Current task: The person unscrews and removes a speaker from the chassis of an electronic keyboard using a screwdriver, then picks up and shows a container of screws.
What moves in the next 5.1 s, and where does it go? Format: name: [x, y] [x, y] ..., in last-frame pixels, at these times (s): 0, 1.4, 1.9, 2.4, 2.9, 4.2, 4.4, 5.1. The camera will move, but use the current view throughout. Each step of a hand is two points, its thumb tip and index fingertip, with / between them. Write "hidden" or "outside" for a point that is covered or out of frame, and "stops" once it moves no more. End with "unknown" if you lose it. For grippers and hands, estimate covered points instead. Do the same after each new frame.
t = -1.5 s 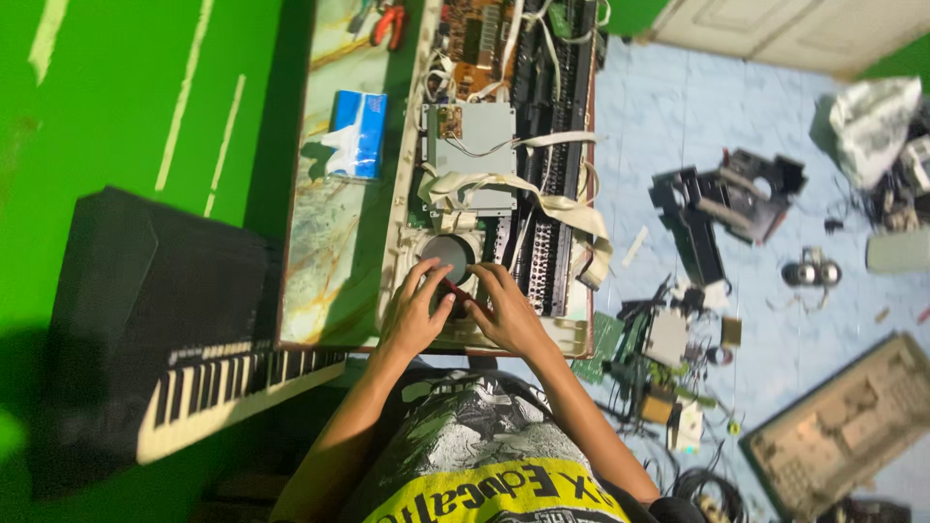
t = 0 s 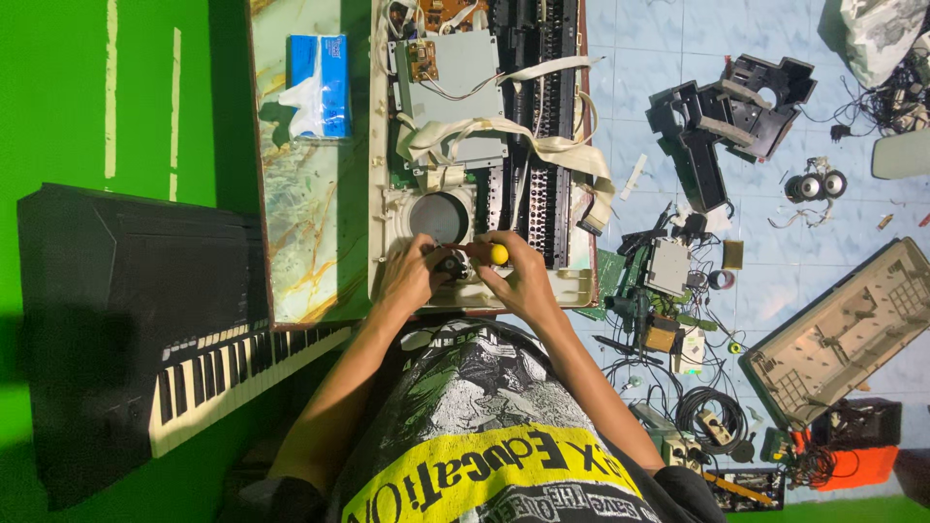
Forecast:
red screwdriver with yellow cap: [485, 253] [487, 252] [493, 251] [487, 254] [483, 260] [468, 268] [476, 264] [493, 238]
small round speaker: [453, 266] [445, 257] [444, 257] [445, 259] [446, 259] [446, 257] [451, 260] [444, 229]
left hand: [439, 274]/[447, 254] [438, 263]/[438, 241] [440, 262]/[440, 242] [439, 266]/[439, 244] [439, 264]/[440, 242] [448, 266]/[443, 245] [447, 268]/[441, 244] [443, 236]/[434, 213]
right hand: [480, 267]/[485, 237] [486, 251]/[489, 237] [490, 245]/[495, 235] [485, 253]/[492, 239] [479, 259]/[485, 247] [463, 281]/[474, 262] [470, 270]/[479, 256] [483, 234]/[491, 230]

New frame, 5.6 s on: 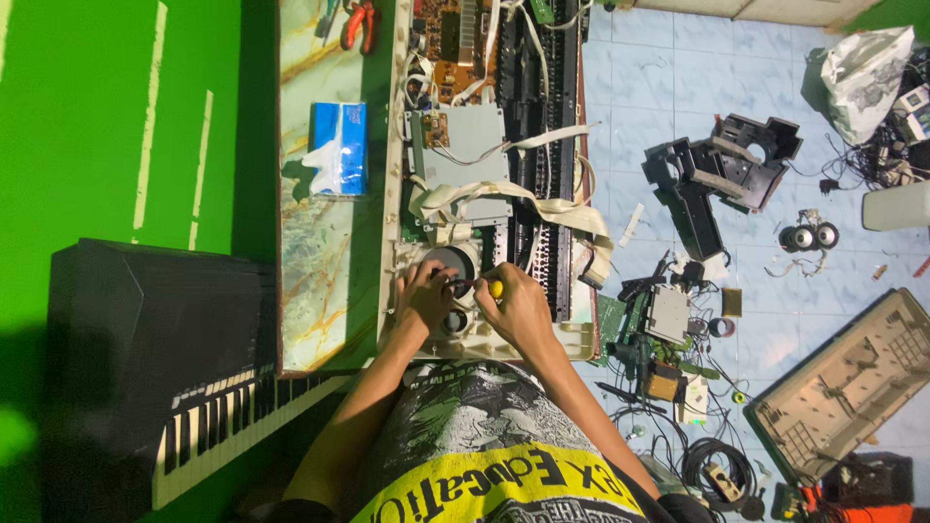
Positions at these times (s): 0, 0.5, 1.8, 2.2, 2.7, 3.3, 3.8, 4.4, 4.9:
red screwdriver with yellow cap: [490, 286] [489, 287] [469, 275] [472, 281] [459, 284] [465, 284] hidden hidden hidden
right hand: [480, 283]/[490, 279] [479, 282]/[489, 278] [459, 273]/[477, 271] [466, 281]/[478, 275] [454, 293]/[463, 280] [467, 297]/[482, 276] [470, 285]/[487, 274] [462, 283]/[481, 278] [451, 306]/[471, 279]

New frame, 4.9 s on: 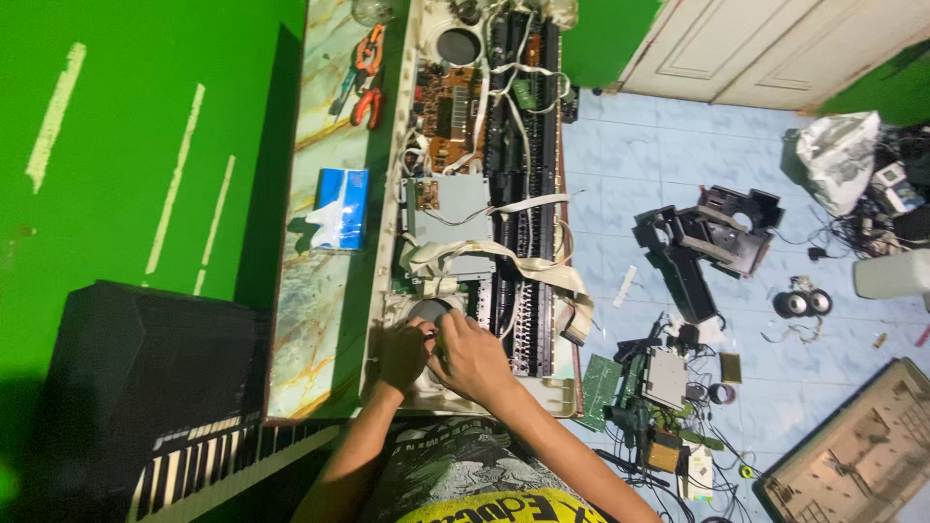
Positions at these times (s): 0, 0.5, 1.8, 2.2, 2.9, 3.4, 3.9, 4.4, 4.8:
right hand: [427, 353]/[447, 328] [445, 330]/[461, 318] [431, 342]/[432, 303] [434, 338]/[441, 312] [425, 340]/[435, 311] [429, 335]/[436, 304] [435, 336]/[441, 307] [445, 340]/[434, 300] [443, 335]/[442, 305]

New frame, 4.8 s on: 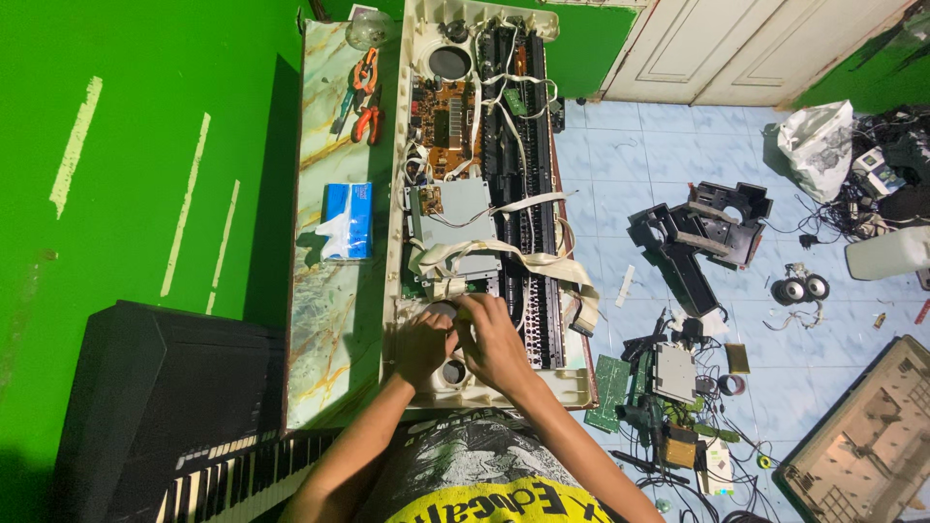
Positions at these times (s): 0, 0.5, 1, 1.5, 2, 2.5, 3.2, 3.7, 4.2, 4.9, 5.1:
red screwdriver with yellow cap: hidden [482, 314] [447, 337] [438, 331] [444, 350] [430, 314] stops
left hand: [455, 332]/[447, 328] [444, 322]/[440, 322] [441, 340]/[437, 337] [443, 347]/[438, 340] [434, 338]/[433, 341] [527, 348]/[528, 321] [835, 386]/[852, 357] [827, 258]/[835, 228] [786, 141]/[786, 112] [750, 0]/outside outside
right hand: [461, 326]/[458, 296] [477, 319]/[492, 309] [460, 369]/[467, 354] [452, 355]/[454, 340] [434, 345]/[435, 331] [555, 347]/[559, 336] [890, 433]/[897, 430] [877, 272]/[884, 268] [840, 131]/[847, 125] outside outside

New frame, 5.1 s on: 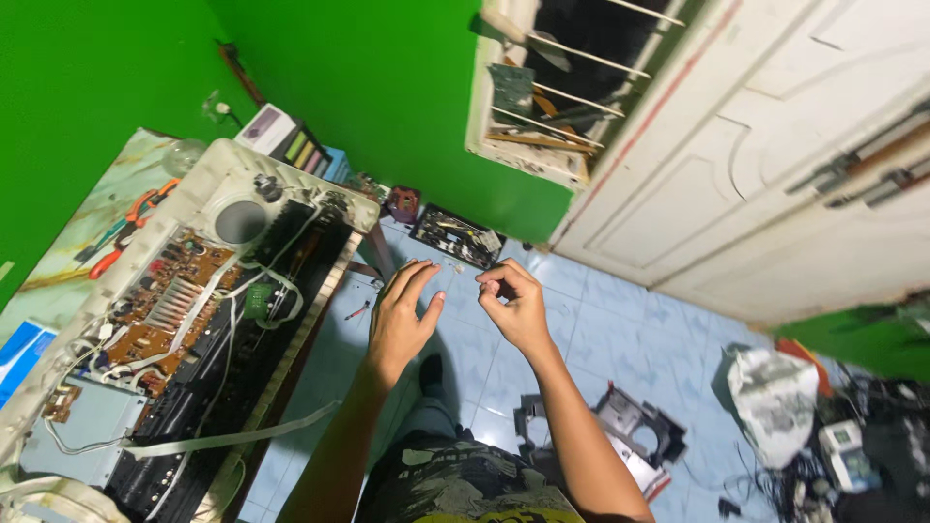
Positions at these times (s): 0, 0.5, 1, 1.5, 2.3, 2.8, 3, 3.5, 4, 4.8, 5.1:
clear plastic container of screws: [183, 157] [183, 157] [183, 157] [183, 157] [182, 160] [173, 128] [183, 110] [255, 149] [295, 245] [447, 478] outside
left hand: [440, 294]/[435, 267] [358, 158]/[344, 132] [252, 114]/[229, 98] [186, 117]/[164, 112] [203, 183]/[195, 192] [156, 147]/[149, 148] [170, 134]/[163, 139] [250, 173]/[239, 177] [300, 280]/[278, 282] [473, 506]/[446, 512] outside
right hand: [484, 285]/[480, 279] [393, 148]/[394, 138] [277, 95]/[269, 88] [195, 93]/[188, 91] [208, 159]/[206, 156] [196, 128]/[189, 129] [210, 106]/[200, 107] [271, 139]/[264, 140] [299, 235]/[285, 236] [425, 466]/[413, 494] outside

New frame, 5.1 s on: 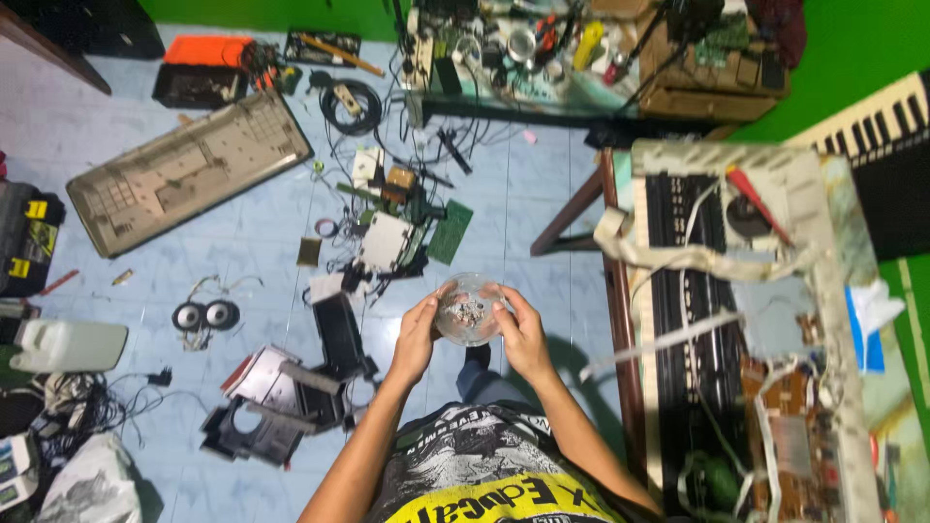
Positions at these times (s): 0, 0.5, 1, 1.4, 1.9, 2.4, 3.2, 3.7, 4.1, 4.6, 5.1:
clear plastic container of screws: [469, 308] [506, 176] [504, 63] [525, 6] outside outside outside [820, 85] [850, 140] [874, 202] [846, 219]
left hand: [432, 295]/[454, 283] [469, 179]/[483, 167] [471, 67]/[483, 64] [494, 11]/[506, 12] outside outside outside/[797, 16] [818, 81]/[812, 101] [842, 153]/[834, 170] [876, 214]/[865, 227] [846, 225]/[835, 235]
right hand: [496, 303]/[486, 287] [532, 174]/[521, 165] [530, 68]/[524, 63] [547, 14]/[543, 10] outside outside [798, 25]/[816, 21] [792, 102]/[806, 120] [832, 139]/[836, 159] [844, 198]/[845, 225] [827, 215]/[819, 247]

